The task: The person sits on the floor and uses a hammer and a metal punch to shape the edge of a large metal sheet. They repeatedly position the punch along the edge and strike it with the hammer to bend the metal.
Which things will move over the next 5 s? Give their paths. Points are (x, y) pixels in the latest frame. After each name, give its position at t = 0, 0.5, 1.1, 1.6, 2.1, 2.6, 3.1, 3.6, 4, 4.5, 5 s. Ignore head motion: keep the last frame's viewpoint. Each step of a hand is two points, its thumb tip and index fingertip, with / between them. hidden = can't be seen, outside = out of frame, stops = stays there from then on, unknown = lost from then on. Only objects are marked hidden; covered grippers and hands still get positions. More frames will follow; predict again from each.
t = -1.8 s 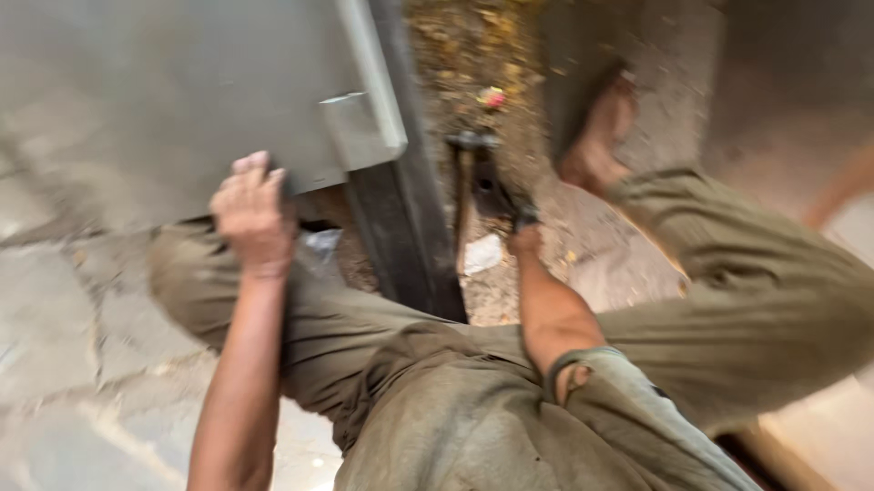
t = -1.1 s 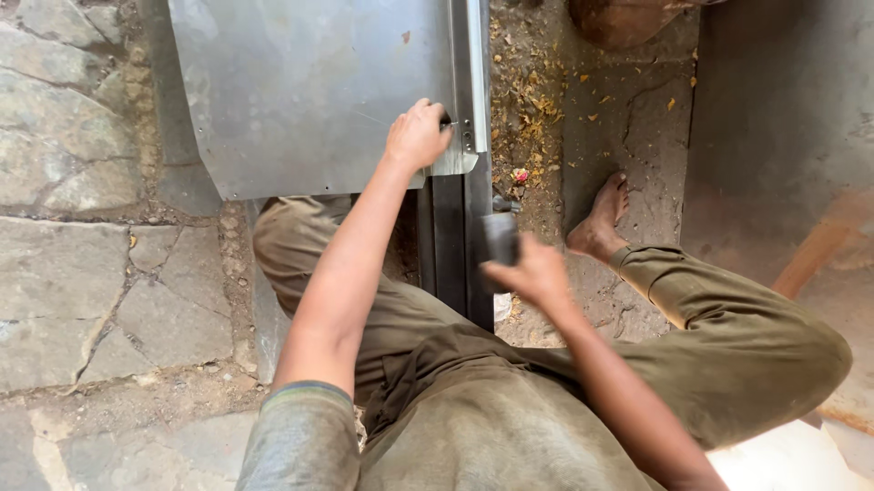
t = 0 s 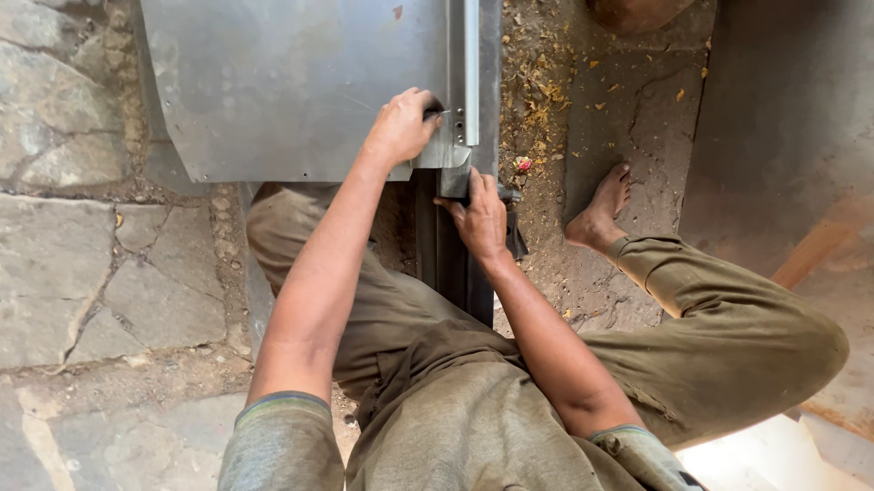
large grey metal sheet: (314, 71) (317, 94) (304, 75) (315, 90) (299, 77) (301, 82) (296, 96) (304, 105) (304, 103) (300, 104) (307, 101)
wooden-handled ball-peen hammer: (505, 202) (505, 202) (505, 202) (529, 194) (565, 182) (473, 169) (479, 140) (453, 179) (457, 192) (488, 192) (500, 171)
left hand: (439, 118)/(435, 110) (440, 119)/(432, 110) (398, 193)/(394, 191) (395, 179)/(402, 176) (405, 166)/(406, 160) (409, 166)/(408, 166) (409, 171)/(410, 170) (413, 172)/(416, 172) (411, 168)/(412, 165) stops
right hand: (441, 201)/(473, 167) (447, 199)/(471, 159) (498, 209)/(501, 212) (461, 228)/(462, 238) (553, 216)/(554, 217) (477, 216)/(508, 159) (467, 209)/(499, 157) (469, 212)/(496, 166) (468, 228)/(491, 179) (483, 243)/(510, 198) (503, 235)/(532, 188)

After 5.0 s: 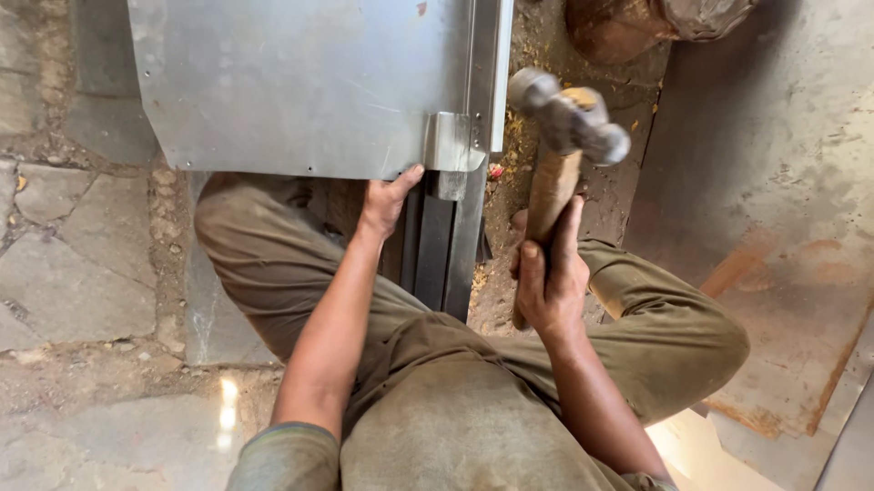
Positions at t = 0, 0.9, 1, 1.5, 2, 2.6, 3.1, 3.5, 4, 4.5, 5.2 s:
large grey metal sheet: (318, 71) (327, 66) (326, 68) (329, 63) (332, 69) (310, 38) (330, 39) (329, 32) (334, 19) (355, 19) (424, 23)
wooden-handled ball-peen hammer: (552, 184) (503, 177) (490, 175) (518, 171) (501, 209) (507, 242) (489, 285) stops
rectangular steel block: (451, 184) (451, 184) (451, 184) (451, 184) (451, 184) (451, 184) (458, 185) (504, 191) hidden hidden hidden
left hand: (420, 167)/(416, 156) (421, 167)/(421, 158) (422, 165)/(422, 157) (421, 169)/(421, 161) (419, 163)/(418, 152) (404, 156)/(400, 165) (315, 157)/(300, 142) (320, 153)/(307, 138) (313, 147)/(306, 139) (328, 163)/(306, 141) (439, 143)/(414, 109)
right hand: (528, 244)/(571, 204) (500, 210)/(537, 166) (485, 212)/(514, 170) (498, 215)/(535, 174) (492, 240)/(512, 198) (511, 251)/(508, 232) (423, 202)/(466, 195) (515, 206)/(524, 207) (509, 199)/(520, 206) (485, 66)/(496, 59) (582, 128)/(601, 123)

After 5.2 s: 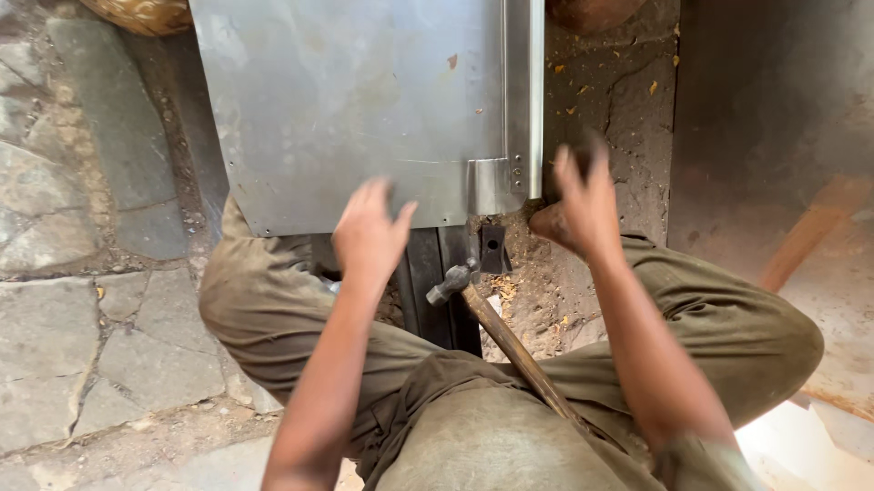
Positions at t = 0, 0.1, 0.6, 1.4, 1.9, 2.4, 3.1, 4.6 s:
large grey metal sheet: (371, 102) (373, 109) (359, 107) (355, 112) (371, 110) (364, 112) (371, 104) (328, 127)
wooden-handled ball-peen hammer: (500, 334) (500, 334) (549, 251) (529, 230) (526, 243) (524, 248) (550, 278) (496, 341)
left hand: (415, 210)/(384, 182) (449, 194)/(423, 120) (450, 189)/(433, 107) (444, 186)/(424, 97) (465, 178)/(440, 90) (462, 178)/(439, 93) (461, 182)/(437, 97) (280, 231)/(287, 232)
right hand: (562, 162)/(595, 142) (515, 285)/(519, 272) (528, 256)/(529, 254) (504, 241)/(511, 230) (501, 234)/(505, 236) (501, 246)/(506, 233) (532, 285)/(534, 277) (470, 150)/(472, 128)

